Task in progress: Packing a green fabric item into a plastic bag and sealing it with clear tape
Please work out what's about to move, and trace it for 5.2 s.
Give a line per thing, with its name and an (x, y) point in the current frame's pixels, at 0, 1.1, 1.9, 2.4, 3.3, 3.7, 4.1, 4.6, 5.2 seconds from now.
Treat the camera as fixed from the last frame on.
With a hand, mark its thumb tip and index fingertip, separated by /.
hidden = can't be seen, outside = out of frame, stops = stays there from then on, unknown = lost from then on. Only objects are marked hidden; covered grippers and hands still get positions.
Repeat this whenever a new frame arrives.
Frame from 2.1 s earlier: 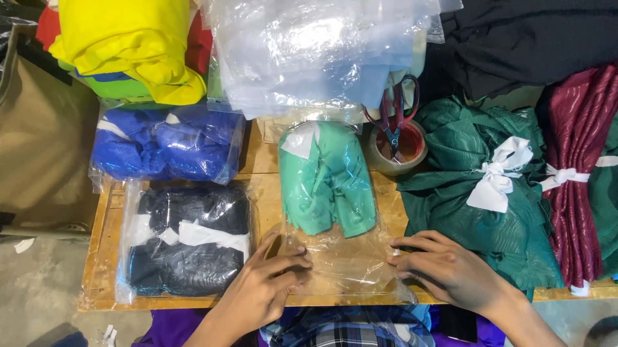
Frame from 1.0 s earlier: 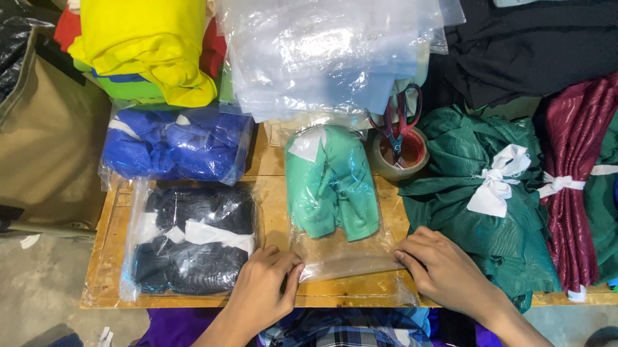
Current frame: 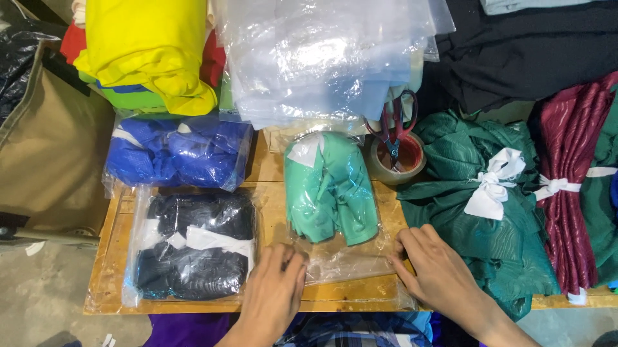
left hand: (303, 269)/(300, 263) (292, 268)/(297, 267) (297, 257)/(293, 254) (284, 266)/(297, 254) (286, 249)/(287, 234) (276, 259)/(298, 231) (299, 249)/(298, 242) (300, 236)/(291, 231) (284, 240)/(293, 233)
right hand: (388, 259)/(400, 254) (395, 254)/(389, 252) (381, 250)/(382, 242) (380, 266)/(383, 248) (381, 238)/(382, 228) (395, 240)/(378, 232) (390, 241)/(380, 232) (378, 230)/(379, 226) (376, 236)/(375, 227)

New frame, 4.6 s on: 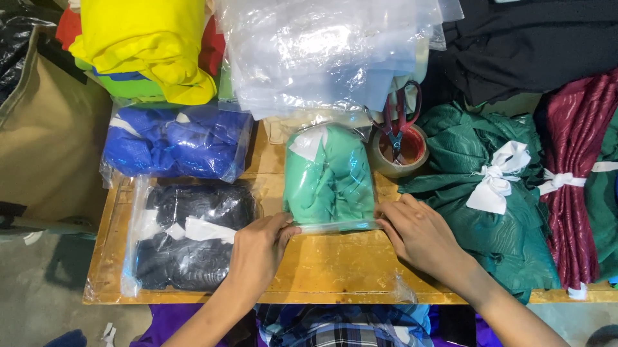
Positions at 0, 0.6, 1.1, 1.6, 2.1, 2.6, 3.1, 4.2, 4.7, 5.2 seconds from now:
mint green fabric in clear plastic bag: (329, 178) (330, 177) (330, 176) (329, 174) (327, 169) (328, 166) (326, 164) (324, 167) (326, 202) (324, 192)
left hand: (299, 228)/(290, 223) (283, 232)/(292, 225) (277, 225)/(290, 218) (311, 231)/(308, 217) (299, 212)/(302, 213) (302, 201)/(302, 198) (312, 212)/(320, 210) (303, 201)/(310, 196) (299, 149)/(303, 163) (304, 138)/(309, 147)
right hand: (378, 223)/(379, 219) (376, 229)/(375, 220) (381, 224)/(375, 214) (383, 225)/(372, 215) (374, 209)/(371, 197) (368, 201)/(371, 187) (355, 217)/(355, 203) (358, 203)/(355, 195) (355, 146)/(344, 139) (318, 197)/(322, 156)

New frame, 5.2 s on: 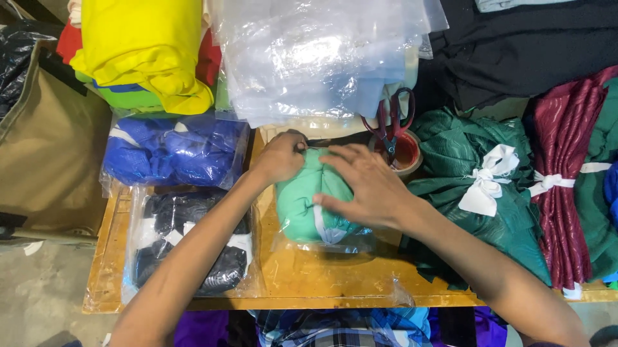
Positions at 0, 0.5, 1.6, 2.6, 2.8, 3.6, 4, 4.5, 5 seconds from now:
mint green fabric in clear plastic bag: (321, 198) (316, 179) (317, 165) stops
red-handled scissors: (389, 129) (389, 129) (389, 129) (389, 129) (384, 117) (350, 158) (320, 154) (306, 138) (306, 138)
roll of clear tape: (397, 154) (397, 154) (397, 154) (392, 158) (392, 157) (393, 152) (371, 156) (374, 157) (384, 161)
left hand: (301, 145)/(306, 154) (296, 136)/(299, 138) (333, 169)/(332, 141) (359, 168)/(371, 160) (357, 160)/(369, 138) (328, 172)/(350, 152) (333, 164)/(314, 133) (358, 172)/(360, 141) (360, 185)/(384, 142)
right hand: (314, 203)/(318, 163) (316, 227)/(313, 164) (336, 214)/(331, 146) (395, 142)/(383, 136) (391, 143)/(385, 133) (384, 182)/(389, 171) (373, 169)/(376, 164) (373, 173)/(373, 165) (396, 167)/(384, 171)

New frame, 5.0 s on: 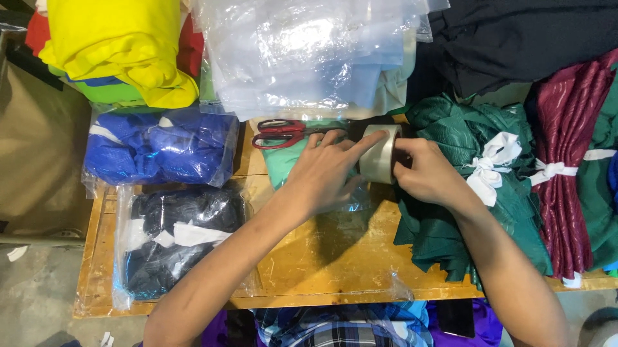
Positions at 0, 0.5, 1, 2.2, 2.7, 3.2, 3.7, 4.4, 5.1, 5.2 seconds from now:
roll of clear tape: (380, 153) (383, 159) (375, 163) (374, 162) (380, 159) (386, 143) (372, 152) (361, 151) (365, 146) (368, 145)
left hand: (355, 179)/(379, 133) (352, 175)/(381, 146) (363, 179)/(375, 131) (354, 180)/(366, 133) (345, 176)/(361, 122) (370, 152)/(376, 131) (353, 143)/(375, 123) (347, 152)/(360, 132) (345, 127)/(353, 112) (353, 134)/(366, 111)
right hand: (393, 160)/(380, 164) (391, 170)/(389, 174) (373, 179)/(372, 178) (404, 165)/(394, 167) (390, 150)/(380, 133) (407, 155)/(403, 111) (375, 161)/(378, 155) (377, 171)/(369, 147) (380, 173)/(374, 151) (378, 171)/(375, 149)

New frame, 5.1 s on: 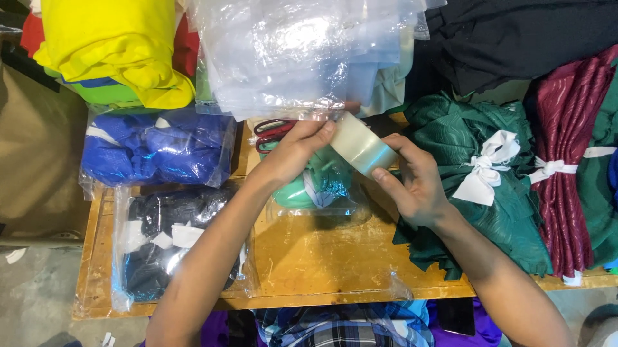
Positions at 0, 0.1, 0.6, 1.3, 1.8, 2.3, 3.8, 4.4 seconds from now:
left hand: (342, 128)/(350, 112) (350, 135)/(363, 112) (330, 123)/(357, 115) (363, 166)/(364, 114) (364, 177)/(370, 121) (359, 185)/(370, 133) (358, 194)/(353, 148) (360, 178)/(348, 146)
right hand: (378, 173)/(372, 152) (376, 171)/(373, 150) (370, 179)/(370, 154) (373, 163)/(363, 164) (376, 173)/(366, 161) (383, 172)/(364, 167) (371, 170)/(376, 143) (359, 178)/(410, 108)

